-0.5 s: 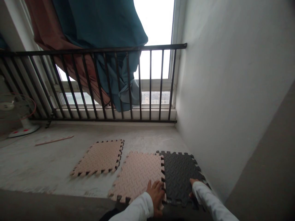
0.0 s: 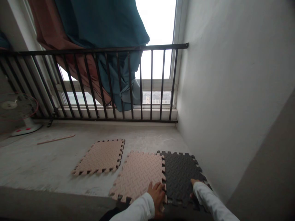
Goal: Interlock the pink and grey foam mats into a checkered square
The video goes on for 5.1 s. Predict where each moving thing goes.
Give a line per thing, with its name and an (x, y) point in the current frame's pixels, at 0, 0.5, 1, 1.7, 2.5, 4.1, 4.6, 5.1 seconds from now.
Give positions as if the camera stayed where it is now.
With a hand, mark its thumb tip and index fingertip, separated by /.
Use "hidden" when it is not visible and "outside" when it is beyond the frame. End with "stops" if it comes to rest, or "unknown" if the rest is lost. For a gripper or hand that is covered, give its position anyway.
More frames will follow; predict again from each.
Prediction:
grey foam mat: (183, 176) (182, 175) (180, 174) (179, 174) (179, 174) (176, 167) stops
pink foam mat: (141, 175) (138, 171) (136, 168) (136, 168) (136, 169) (138, 173) stops
left hand: (165, 211)/(166, 193) (162, 204)/(162, 186) (161, 197)/(159, 181) (157, 190)/(158, 184) (158, 188)/(158, 183) (127, 181)/(116, 177) (146, 194)/(137, 177) (146, 190)/(136, 175)
right hand: (194, 198)/(190, 185) (194, 197)/(189, 185) (194, 199)/(191, 184) (192, 198)/(191, 184) (192, 199)/(192, 187) (164, 182)/(166, 172) (150, 157)/(154, 151) (149, 165)/(153, 157)

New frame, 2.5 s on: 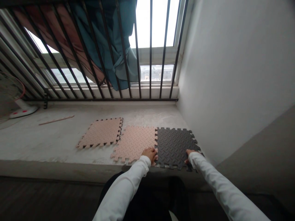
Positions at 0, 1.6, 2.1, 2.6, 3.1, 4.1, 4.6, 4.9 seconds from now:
pink foam mat: (102, 132) (102, 132) (102, 132) (102, 132) (102, 132) (165, 121) (169, 121) (168, 120)
left hand: (157, 157)/(157, 153) (129, 153)/(119, 150) (147, 161)/(138, 149) (146, 159)/(137, 148) (116, 147)/(115, 142) (182, 131)/(182, 131) (189, 131)/(189, 131) (188, 133)/(189, 128)
right hand: (186, 164)/(187, 155) (162, 152)/(164, 144) (150, 133)/(154, 127) (148, 139)/(153, 133) (178, 144)/(181, 138) stops

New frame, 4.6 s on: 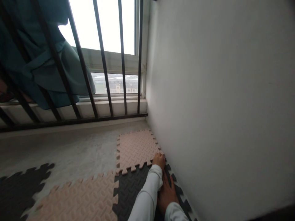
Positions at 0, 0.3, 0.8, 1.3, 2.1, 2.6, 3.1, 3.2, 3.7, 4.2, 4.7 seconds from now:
grey foam mat: (19, 193) (19, 193) (19, 193) (19, 193) (19, 193) (19, 193) (19, 193) hidden hidden (75, 162) (75, 160)
left hand: (163, 158)/(164, 157) (163, 162)/(163, 154) (148, 161)/(143, 152) (154, 161)/(152, 153) (160, 165)/(159, 157) (140, 174)/(134, 162) (37, 217)/(46, 205) outside outside (109, 167)/(113, 160) (108, 164)/(115, 156)

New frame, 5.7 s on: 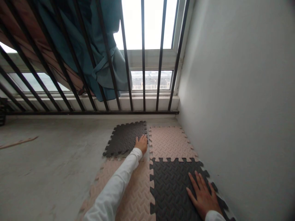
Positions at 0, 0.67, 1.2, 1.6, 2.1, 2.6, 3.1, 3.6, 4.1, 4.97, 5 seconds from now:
grey foam mat: (127, 139) (131, 141) (131, 142) (131, 142) (130, 144) stops
left hand: (145, 144)/(147, 139) (150, 151)/(153, 146) (150, 155)/(152, 147) (153, 155)/(151, 146) (126, 156)/(119, 149) (124, 157)/(116, 151) (127, 157)/(117, 151) (126, 157)/(117, 151) (121, 182)/(115, 169) outside outside
right hand: (187, 188)/(188, 174) (186, 187)/(188, 174) (186, 186)/(188, 173) (187, 187)/(188, 173) (189, 189)/(190, 174) (145, 141)/(151, 134) (142, 131)/(149, 126) (143, 141)/(149, 134) (149, 172)/(151, 160) outside outside

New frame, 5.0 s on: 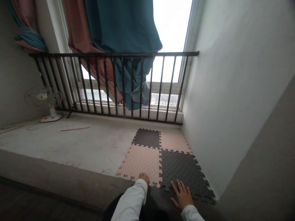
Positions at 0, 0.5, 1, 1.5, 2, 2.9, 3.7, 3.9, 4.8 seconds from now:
pink foam mat: (142, 163) (142, 163) (141, 169) (142, 169) (142, 173) (93, 137) (147, 142) (146, 142) (148, 140)
left hand: (147, 182)/(146, 176) (148, 183)/(148, 179) (153, 186)/(153, 179) (154, 186)/(153, 179) (154, 185)/(154, 180) (86, 154)/(80, 146) (153, 154)/(155, 147) (153, 150)/(153, 144) (137, 138)/(136, 136)

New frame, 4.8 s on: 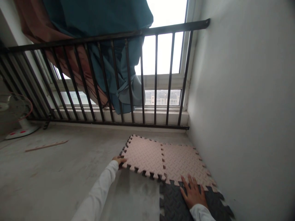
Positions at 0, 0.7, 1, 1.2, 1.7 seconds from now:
pink foam mat: (144, 156) (147, 145) (128, 154) (121, 158) (91, 173)
grey foam mat: (142, 158) (145, 147) (126, 156) (119, 159) (89, 172)
left hand: (126, 158)/(124, 155) (129, 140)/(125, 136) unknown
right hand: (181, 188)/(182, 177) (180, 188)/(181, 177) (180, 187)/(181, 177) (181, 187)/(182, 177) (182, 190)/(181, 191)

